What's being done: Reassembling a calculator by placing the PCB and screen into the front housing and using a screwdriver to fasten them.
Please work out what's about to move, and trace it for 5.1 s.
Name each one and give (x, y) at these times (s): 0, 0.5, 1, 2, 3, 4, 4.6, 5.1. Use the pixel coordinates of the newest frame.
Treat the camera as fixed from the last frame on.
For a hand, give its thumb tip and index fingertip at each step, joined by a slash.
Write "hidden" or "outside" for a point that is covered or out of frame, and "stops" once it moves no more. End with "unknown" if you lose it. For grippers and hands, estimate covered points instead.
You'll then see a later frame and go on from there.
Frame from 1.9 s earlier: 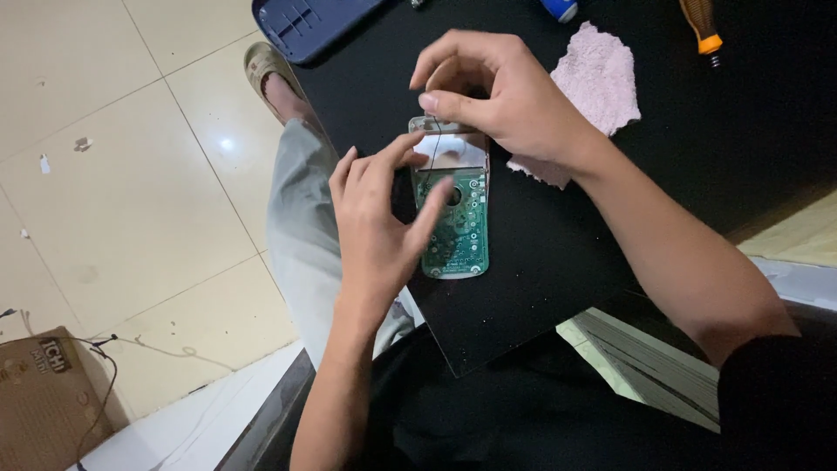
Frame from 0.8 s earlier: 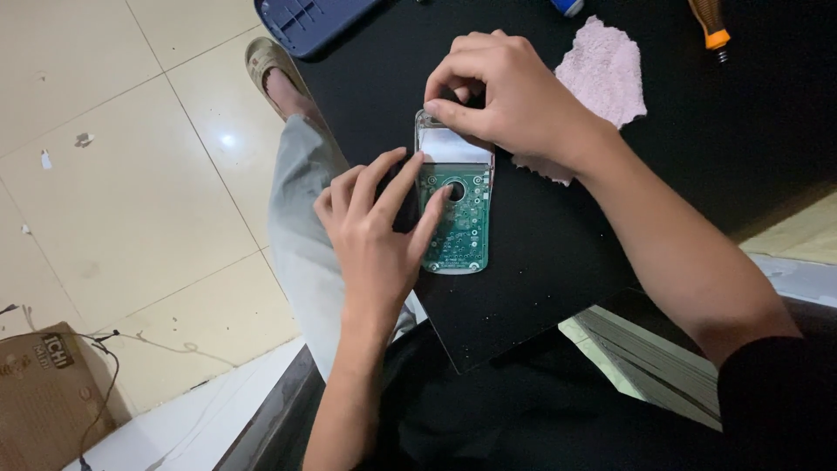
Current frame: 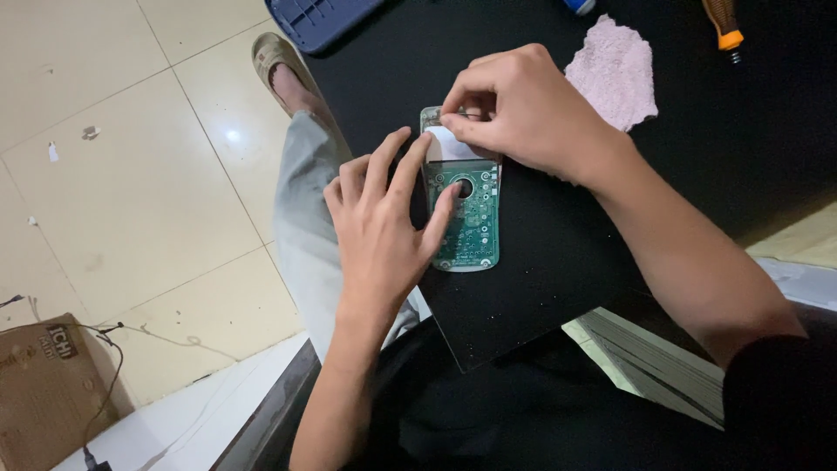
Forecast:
left hand: (458, 187)/(423, 135) (457, 188)/(419, 128) (462, 187)/(420, 129) (468, 188)/(432, 124) (473, 198)/(433, 119) (428, 144)/(430, 131) (431, 144)/(443, 134) (429, 152)/(449, 130)
right hand: (449, 122)/(449, 115) (449, 122)/(450, 119) (491, 123)/(477, 107) (512, 134)/(503, 125) (508, 134)/(510, 125) (501, 132)/(505, 124) stops

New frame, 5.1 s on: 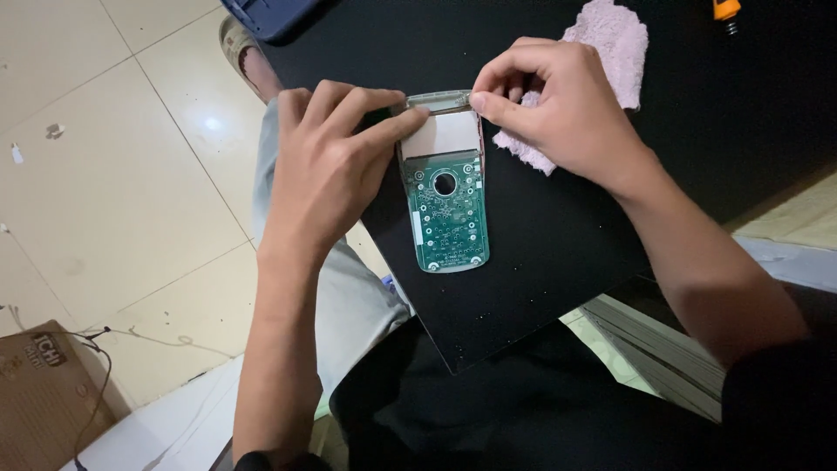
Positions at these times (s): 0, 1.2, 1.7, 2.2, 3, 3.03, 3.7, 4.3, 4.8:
calculator front housing with green circuit board and screen: (443, 182) (446, 179) (446, 178) (446, 176) (452, 173) (453, 172) (458, 172) (462, 173) (472, 169)
left hand: (404, 130)/(423, 105) (403, 133)/(421, 106) (399, 131)/(422, 101) (406, 141)/(395, 98) (409, 159)/(401, 120) (409, 160)/(402, 119) (422, 173)/(401, 131) (425, 168)/(413, 133) (435, 167)/(427, 117)
right hand: (478, 106)/(478, 97) (474, 97)/(469, 86) (484, 100)/(478, 86) (478, 94)/(475, 87) (479, 81)/(475, 82) (479, 82)/(476, 82) (479, 83)/(479, 82) stops

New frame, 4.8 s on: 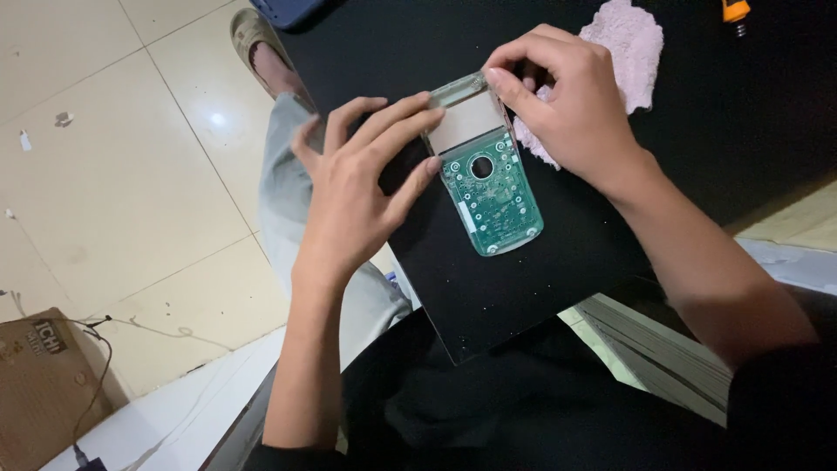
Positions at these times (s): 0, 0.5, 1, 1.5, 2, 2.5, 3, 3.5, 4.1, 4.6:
calculator front housing with green circuit board and screen: (480, 165) (513, 159) (513, 160) (516, 156) (519, 155) (516, 156) (511, 157) stops
left hand: (443, 163)/(436, 113) (458, 204)/(453, 174) (450, 218)/(467, 192) (457, 232)/(470, 194) (464, 235)/(478, 196) (465, 233)/(469, 192) (446, 203)/(450, 186) (437, 198)/(445, 179) (445, 151)/(453, 100) (443, 168)/(449, 126)
right hand: (491, 77)/(491, 74) (513, 204)/(498, 179) (504, 200)/(502, 188) (514, 210)/(509, 202) (515, 216)/(506, 201) (509, 220)/(502, 198) (508, 214)/(497, 198) (505, 216)/(495, 204) stops

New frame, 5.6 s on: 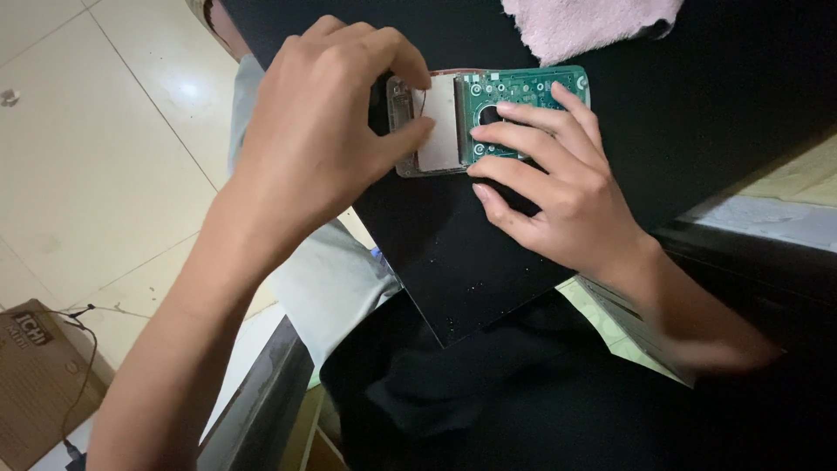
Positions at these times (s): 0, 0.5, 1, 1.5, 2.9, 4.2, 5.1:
calculator front housing with green circuit board and screen: (489, 119) (491, 116) (490, 113) (495, 110) (469, 188) (456, 201) (453, 192)
left hand: (415, 118)/(410, 83) (415, 124)/(412, 93) (417, 119)/(410, 86) (401, 169)/(402, 79) (436, 192)/(404, 147) (440, 218)/(423, 152) (490, 219)/(432, 144)
right hand: (483, 187)/(478, 175) (494, 196)/(434, 171) (481, 183)/(426, 159) (465, 158)/(421, 136) (484, 145)/(478, 110) (526, 150)/(514, 119) (501, 204)/(495, 151)

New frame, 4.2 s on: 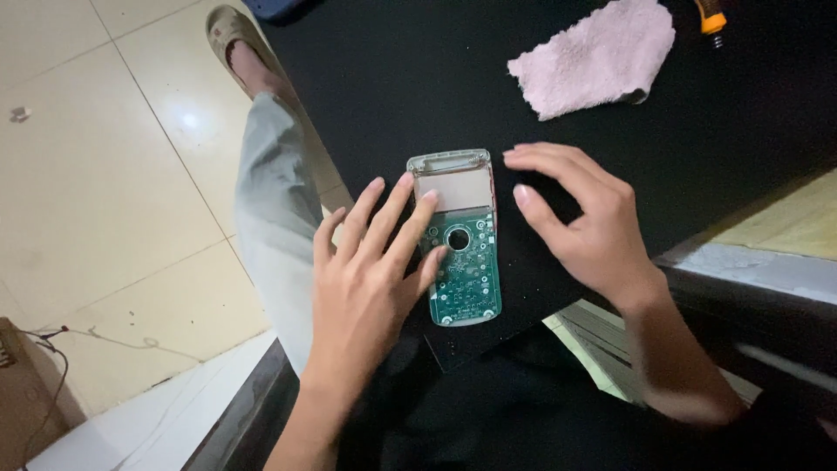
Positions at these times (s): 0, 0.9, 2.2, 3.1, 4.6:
calculator front housing with green circuit board and screen: (458, 237) (455, 229) (454, 239) (444, 226) (445, 227)
blue and grey screwdriver: hidden hidden outside (496, 107) (527, 108)
left hand: (442, 252)/(429, 191) (488, 254)/(439, 185) (473, 281)/(427, 206) (468, 271)/(414, 199) (469, 256)/(417, 215)
right hand: (523, 193)/(512, 165) (498, 241)/(494, 192) (637, 32)/outside (509, 79)/(507, 44) (588, 98)/(546, 88)

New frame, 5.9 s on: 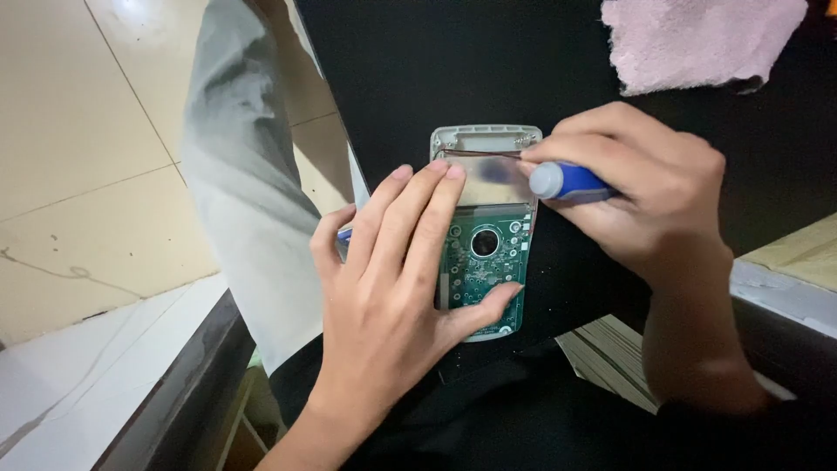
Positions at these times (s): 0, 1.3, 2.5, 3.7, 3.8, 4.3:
calculator front housing with green circuit board and screen: (485, 234) (491, 247) (487, 248) stops
blue and grey screwdriver: (583, 183) (580, 140) (577, 150) (571, 145) (617, 134) (636, 207)
left hand: (518, 280)/(453, 167) (450, 200)/(456, 157) (432, 187)/(442, 148) (440, 192)/(448, 164) (442, 189)/(447, 164) (440, 167)/(424, 99)
right hand: (526, 179)/(533, 144) (508, 161)/(548, 147) (515, 172)/(532, 157) (501, 178)/(531, 159) (535, 132)/(574, 146) (617, 182)/(612, 164)

